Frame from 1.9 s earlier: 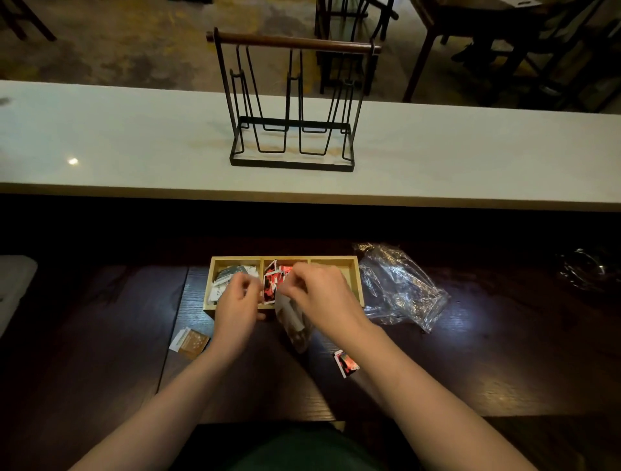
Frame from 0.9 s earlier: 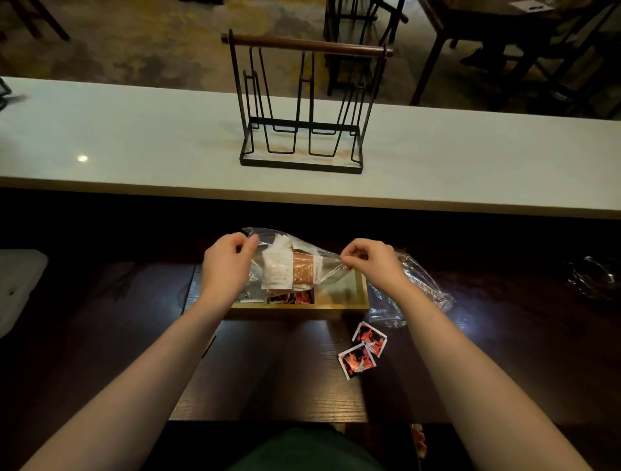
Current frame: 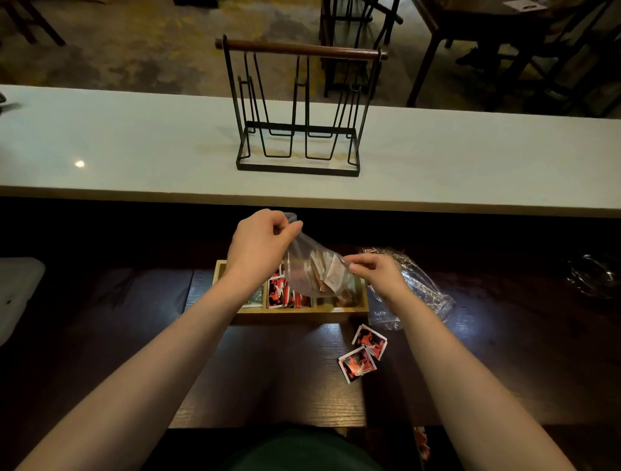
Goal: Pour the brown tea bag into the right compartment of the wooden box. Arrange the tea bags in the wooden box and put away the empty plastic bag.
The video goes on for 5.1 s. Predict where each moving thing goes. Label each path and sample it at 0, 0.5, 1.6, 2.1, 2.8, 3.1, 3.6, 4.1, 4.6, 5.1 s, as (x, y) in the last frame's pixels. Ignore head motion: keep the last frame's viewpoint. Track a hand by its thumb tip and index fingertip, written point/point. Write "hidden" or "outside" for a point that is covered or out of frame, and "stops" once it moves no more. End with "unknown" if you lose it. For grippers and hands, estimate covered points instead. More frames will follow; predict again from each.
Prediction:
clear plastic zip bag: (312, 262) (324, 257) (403, 256) (411, 281) (420, 286) stops
brown and white tea bag: (202, 347) (202, 347) (202, 347) (236, 321) (267, 298) (293, 307) (318, 341) (321, 338) (337, 284) (337, 285)
pair of brown and white tea bags: hidden hidden (343, 325) (343, 325) (343, 325) (339, 339) (348, 340) (337, 336) (342, 292) (339, 293)
left hand: (297, 217)/(286, 241) (306, 201)/(297, 224) (249, 257)/(249, 266) (210, 370)/(200, 345) (270, 304)/(275, 299) (299, 313)/(298, 302) (320, 343)/(320, 332) (322, 344)/(325, 331) (318, 321)/(317, 307) (317, 314)/(327, 283)
right hand: (351, 268)/(343, 260) (352, 265)/(351, 258) (450, 273)/(448, 259) (431, 312)/(433, 301) (354, 343)/(340, 302) (351, 345)/(345, 330) (356, 342)/(365, 316) (336, 324)/(341, 323) (334, 302)/(339, 291) (335, 304)/(341, 273)

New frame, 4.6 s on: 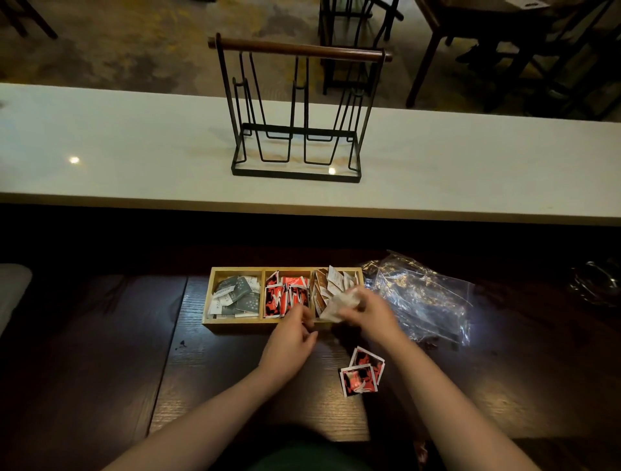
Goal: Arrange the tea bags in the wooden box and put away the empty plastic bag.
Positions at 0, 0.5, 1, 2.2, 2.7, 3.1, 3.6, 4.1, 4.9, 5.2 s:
clear plastic zip bag: (425, 299) (425, 299) (425, 299) (425, 299) (425, 299) (425, 299) (410, 309) (399, 311) (344, 287) (335, 299)
crumpled clear plastic bag: (402, 301) (402, 301) (402, 301) (402, 301) (402, 301) (402, 301) (398, 305) (393, 306) (347, 275) (336, 288)
pair of red tea bags: (362, 372) (362, 372) (362, 372) (317, 291) (284, 295) (298, 284) stops
left hand: (317, 333)/(316, 319) (315, 324)/(326, 292) (338, 311)/(333, 274) (284, 314)/(274, 280) (289, 309)/(278, 267) (294, 307)/(292, 270) (302, 307)/(285, 279) (302, 306)/(287, 277) (318, 271)/(312, 264) (285, 258)/(299, 274)
right hand: (334, 313)/(339, 302) (334, 315)/(340, 282) (338, 297)/(353, 272) (314, 297)/(315, 286) (290, 280)/(287, 269) (352, 263)/(343, 248) (398, 289)/(426, 271) (382, 288)/(394, 290) (350, 258)/(387, 226) (346, 257)/(348, 255)

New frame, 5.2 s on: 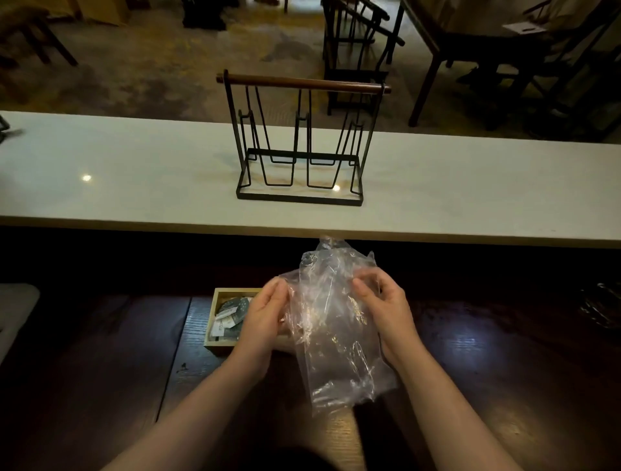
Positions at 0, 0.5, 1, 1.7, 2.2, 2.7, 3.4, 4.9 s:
clear plastic zip bag: (335, 328) (334, 326) (320, 331) (328, 317) (344, 337) (335, 338) (394, 293) outside
crumpled clear plastic bag: (335, 320) (331, 320) (320, 323) (328, 312) (344, 337) (335, 338) (395, 293) outside
left hand: (286, 282)/(300, 299) (301, 287)/(323, 284) (288, 289)/(302, 295) (297, 296)/(307, 292) (301, 311)/(313, 314) (317, 339)/(308, 316) (366, 339)/(361, 319) (488, 422)/(499, 407)
right hand: (348, 282)/(350, 279) (338, 284)/(350, 278) (342, 277)/(342, 290) (347, 287)/(342, 275) (352, 313)/(352, 309) (372, 322)/(364, 333) (369, 325)/(363, 329) outside

